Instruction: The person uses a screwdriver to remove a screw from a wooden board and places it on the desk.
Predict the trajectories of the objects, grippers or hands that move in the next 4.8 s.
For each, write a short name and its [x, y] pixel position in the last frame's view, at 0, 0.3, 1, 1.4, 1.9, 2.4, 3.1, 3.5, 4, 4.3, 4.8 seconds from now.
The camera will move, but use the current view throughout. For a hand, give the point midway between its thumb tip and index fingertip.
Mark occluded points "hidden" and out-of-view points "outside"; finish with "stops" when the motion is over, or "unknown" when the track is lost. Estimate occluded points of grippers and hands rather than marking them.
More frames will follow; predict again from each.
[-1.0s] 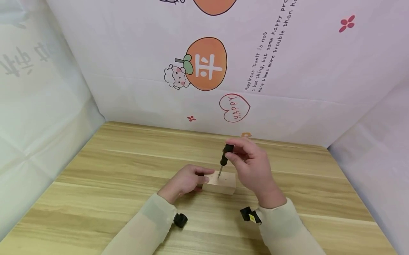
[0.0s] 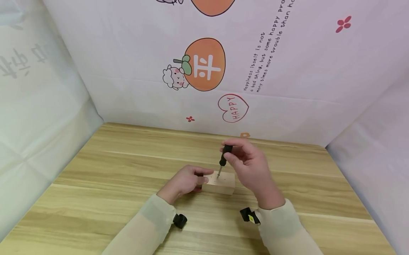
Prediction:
right hand: [227, 150] [227, 149] [228, 148] [226, 148] [229, 141] [227, 146] [227, 146] [227, 147] [229, 145] [227, 146] [226, 147]

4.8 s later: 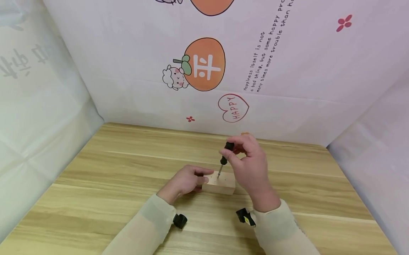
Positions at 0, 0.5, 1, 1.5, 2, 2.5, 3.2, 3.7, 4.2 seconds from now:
right hand: [225, 148] [228, 146] [228, 145] [227, 145] [229, 142] [228, 144] [226, 144] [228, 143] [232, 141]

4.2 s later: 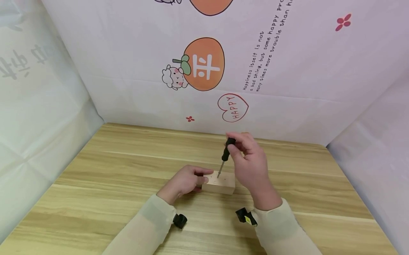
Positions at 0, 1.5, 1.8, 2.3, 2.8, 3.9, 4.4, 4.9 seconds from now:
black-handled screwdriver: [226, 156] [225, 156] [226, 155] [227, 155] [226, 155] [227, 158] [229, 153] [261, 143]
right hand: [231, 140] [231, 140] [235, 138] [235, 138] [233, 139] [233, 145] [235, 138] [279, 137]

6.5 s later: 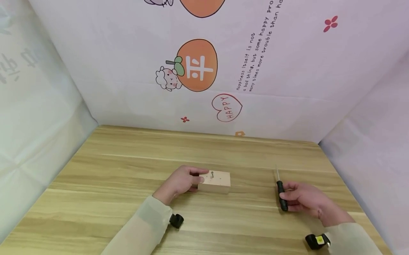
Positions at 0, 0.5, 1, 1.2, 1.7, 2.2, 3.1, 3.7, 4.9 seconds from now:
left hand: [211, 175] [211, 175] [211, 175] [211, 176] [211, 175] [211, 175] [209, 171] [218, 171] [219, 163]
right hand: [283, 192] [287, 197] [289, 199] [292, 195] [260, 157] [232, 172] [229, 178] stops

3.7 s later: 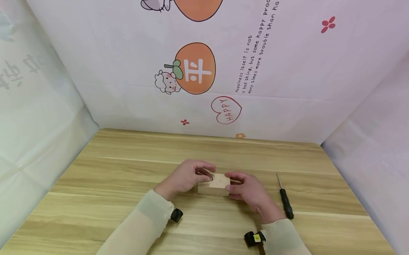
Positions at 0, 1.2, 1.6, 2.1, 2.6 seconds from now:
small metal screw: [212, 177] [212, 173] [209, 176] [200, 201] [202, 211]
left hand: [218, 174] [219, 166] [215, 168] [206, 192] [205, 197]

